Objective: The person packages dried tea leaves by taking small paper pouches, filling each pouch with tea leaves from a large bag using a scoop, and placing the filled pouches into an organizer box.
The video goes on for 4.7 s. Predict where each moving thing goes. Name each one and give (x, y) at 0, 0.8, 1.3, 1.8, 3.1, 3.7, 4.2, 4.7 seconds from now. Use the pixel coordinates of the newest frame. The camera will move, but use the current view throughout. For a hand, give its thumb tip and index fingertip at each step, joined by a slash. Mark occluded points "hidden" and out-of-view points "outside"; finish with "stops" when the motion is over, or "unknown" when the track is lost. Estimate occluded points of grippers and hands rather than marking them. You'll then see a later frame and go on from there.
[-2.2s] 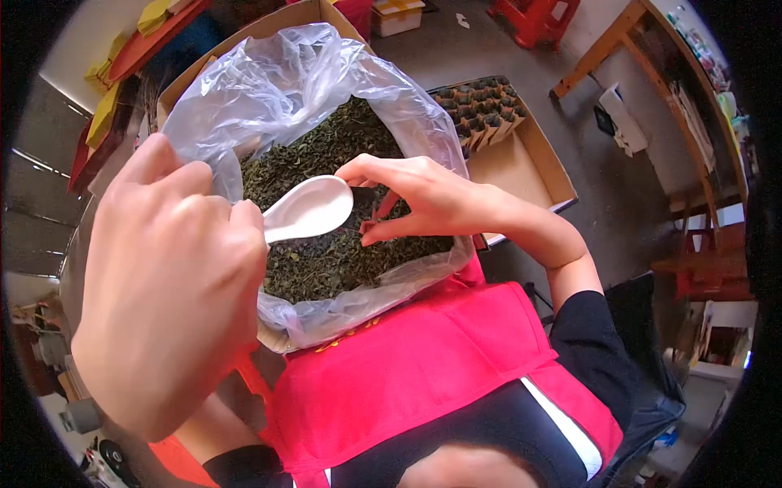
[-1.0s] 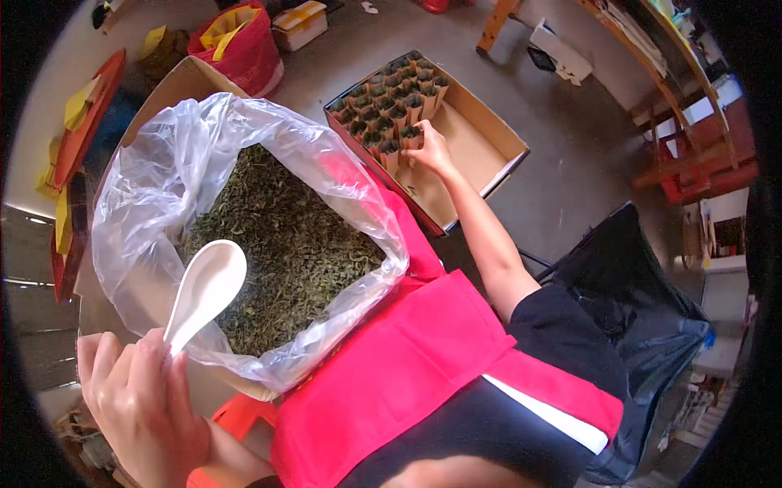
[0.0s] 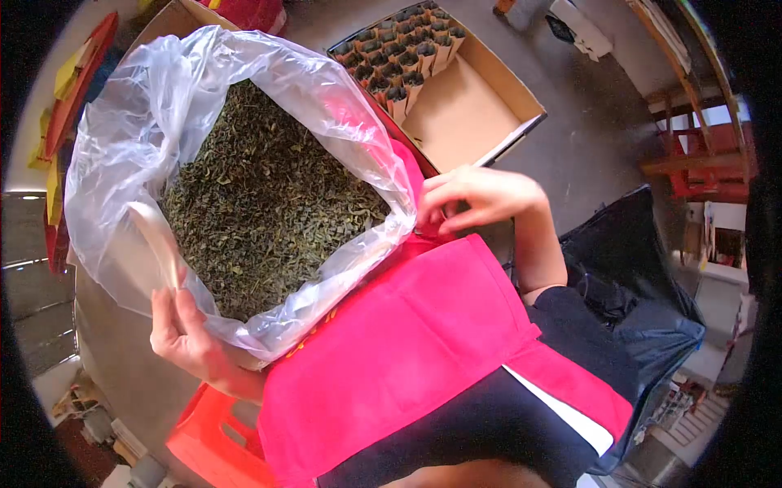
white plastic spoon: (159, 244) (185, 240) (221, 293) hidden (204, 271) (207, 272) (203, 279) (204, 285)
small brown paper pouch: hidden hidden hidden hidden (135, 45) (258, 186) (224, 201) (232, 207)
left hand: (181, 288)/(177, 274) (202, 294)/(166, 266) (225, 333)/(217, 318) (198, 266)/(195, 266) (202, 297)/(192, 277) (205, 300)/(194, 279) (201, 304)/(191, 287) (201, 311)/(191, 291)
right hand: (445, 237)/(424, 226) (354, 258)/(338, 242) (200, 140)/(187, 132) (168, 49)/(156, 48) (155, 5)/(142, 21) (264, 146)/(243, 159) (240, 186)/(208, 211) (248, 212)/(213, 198)

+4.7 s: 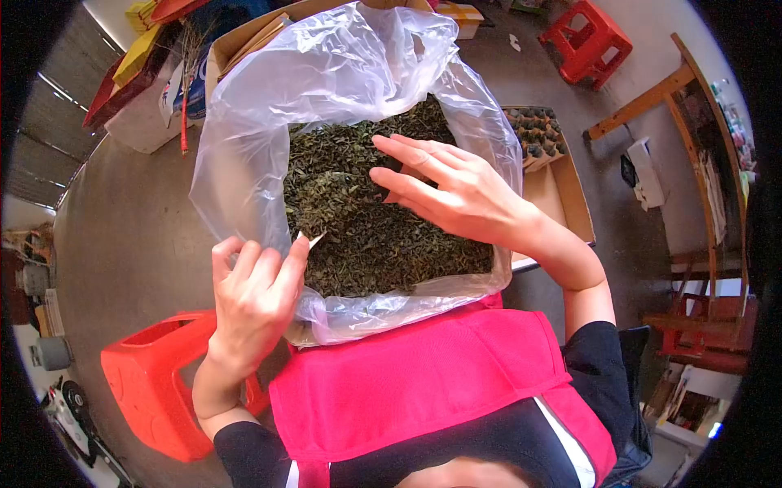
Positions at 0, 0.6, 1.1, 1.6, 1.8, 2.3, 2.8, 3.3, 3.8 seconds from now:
white plastic spoon: (314, 242) (311, 263) (305, 279) (311, 256) (316, 255) (329, 247) (313, 233) (315, 239) (311, 242)
small brown paper pouch: (396, 195) (394, 187) (379, 224) (390, 224) (391, 224) (392, 221) (382, 199) (390, 212) (388, 208)
left hand: (289, 263)/(300, 240) (286, 283)/(298, 262) (274, 306)/(287, 277) (277, 296)/(281, 278) (278, 299)/(280, 282) (282, 296)/(287, 274) (262, 285)/(274, 266) stops
right hand: (400, 207)/(389, 178) (410, 206)/(401, 187) (392, 233)/(380, 218) (398, 235)/(386, 220) (399, 235)/(387, 221) (397, 232)/(385, 215) (397, 224)/(400, 199) (401, 228)/(396, 214) (399, 229)/(386, 193)

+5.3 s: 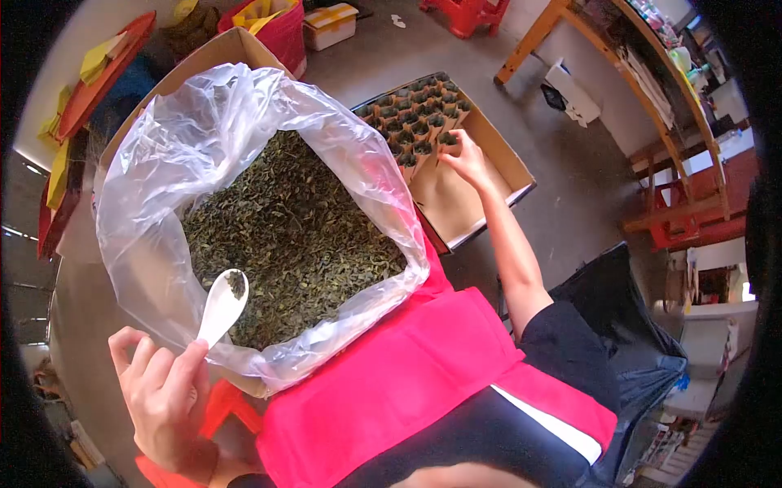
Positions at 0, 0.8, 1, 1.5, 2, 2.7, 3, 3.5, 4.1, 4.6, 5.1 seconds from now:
white plastic spoon: (221, 310) (224, 308) (231, 314) (251, 259) (254, 258) (256, 272) (247, 273) (229, 280) (211, 289) (200, 315) (202, 327)
small brown paper pouch: (447, 145) (435, 145) (435, 126) hidden hidden hidden hidden hidden hidden hidden hidden
small brown paper pouch: hidden hidden hidden hidden hidden (194, 80) (241, 20) (317, 240) (280, 253) (280, 257) (274, 264)
left hand: (188, 359)/(196, 343) (202, 355)/(202, 342) (214, 350)/(212, 346) (246, 288)/(246, 278) (243, 294)/(242, 276) (247, 306)/(246, 287) (240, 308)/(239, 288) (223, 315)/(220, 292) (210, 320)/(204, 304) (190, 344)/(189, 332) (193, 361)/(190, 346)
right hand: (439, 157)/(449, 133) (434, 159)/(443, 137) (448, 136)/(454, 119) (243, 77)/(216, 77) (227, 133)/(216, 113) (218, 81)/(209, 54) (262, 34)/outside (344, 253)/(309, 231) (291, 285)/(255, 247) (278, 287)/(264, 251) (274, 294)/(238, 257)

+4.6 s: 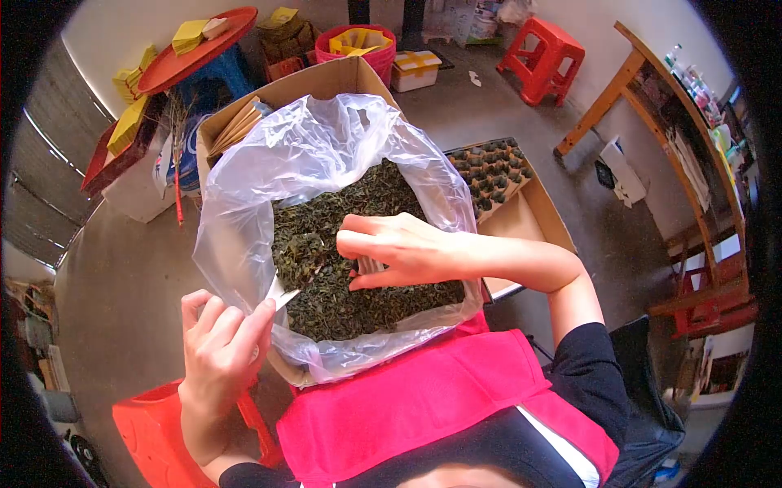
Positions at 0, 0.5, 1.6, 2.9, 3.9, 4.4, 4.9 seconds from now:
white plastic spoon: (282, 293) (279, 304) (289, 311) (312, 285) (340, 282) (294, 271) (329, 294)
small brown paper pouch: (367, 265) (359, 269) (352, 278) (361, 276) (367, 271) (366, 259) (374, 255)
left hand: (259, 316)/(269, 304) (254, 332)/(264, 317) (263, 336)/(277, 324) (286, 280)/(286, 273) (335, 269)/(317, 258) (252, 282)/(254, 278) (307, 314)/(305, 308)
right hand: (357, 290)/(355, 256) (350, 295)/(329, 255) (354, 293)/(348, 275) (356, 295)/(360, 269) (366, 291)/(360, 265) (386, 286)/(378, 256) (382, 278)/(371, 235)

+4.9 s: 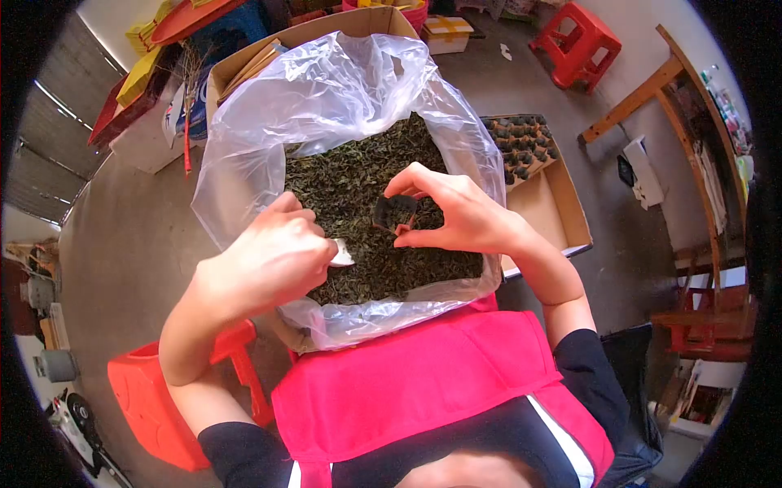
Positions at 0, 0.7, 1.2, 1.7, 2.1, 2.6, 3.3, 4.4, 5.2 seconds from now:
white plastic spoon: (340, 254) (335, 228) (343, 226) (321, 200) (331, 205) (335, 213) (335, 218) (336, 227) (346, 219)
small brown paper pouch: (395, 215) (393, 215) (394, 217) (408, 204) (579, 155) (537, 193) (533, 182) (529, 180) hidden
left hand: (314, 274)/(312, 267) (287, 271)/(307, 255) (300, 284)/(302, 266) (265, 273)/(284, 240) (269, 262)/(296, 237) (280, 259)/(304, 242) (282, 260)/(305, 242) (288, 264)/(308, 253) (330, 246)/(332, 239)
right hand: (401, 241)/(394, 192) (399, 241)/(389, 187) (398, 246)/(384, 196) (407, 247)/(401, 184) (554, 166)/(587, 128) (527, 194)/(545, 184) (519, 187)/(540, 181) (522, 193)/(536, 181) (385, 44)/(370, 31)

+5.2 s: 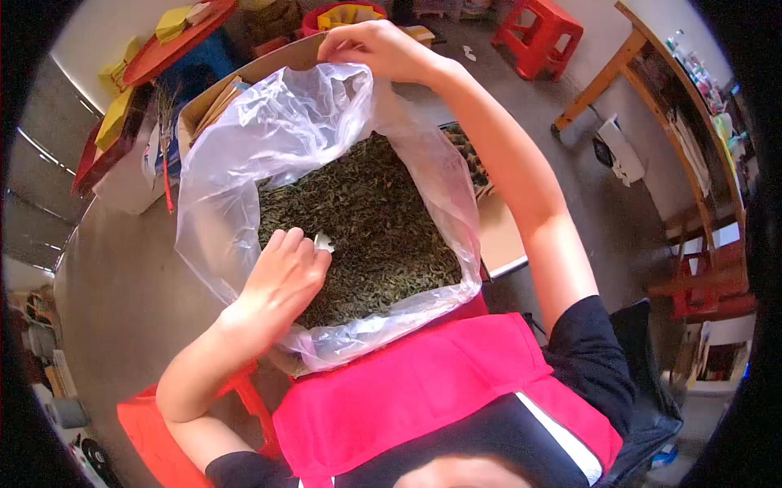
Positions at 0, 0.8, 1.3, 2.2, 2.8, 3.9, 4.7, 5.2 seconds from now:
white plastic spoon: (323, 244) (322, 242) (326, 243) (313, 253) (298, 258) (289, 295) (330, 291) (350, 281)
small brown paper pouch: hidden hidden (301, 67) (434, 220) (391, 259) (372, 257) (376, 271) (381, 269)
left hand: (310, 271)/(311, 264) (313, 261)/(319, 250) (312, 266)/(322, 248) (296, 276)/(302, 262) (282, 284)/(289, 265) (264, 321)/(283, 299) (307, 305)/(296, 302) (323, 278)/(314, 274)
right hand: (339, 68)/(324, 57) (308, 110)/(287, 98) (313, 75)/(299, 59) (397, 241)/(416, 226) (390, 290)/(381, 248) (374, 266)/(366, 243) (379, 276)/(362, 261) (376, 279)/(357, 263)

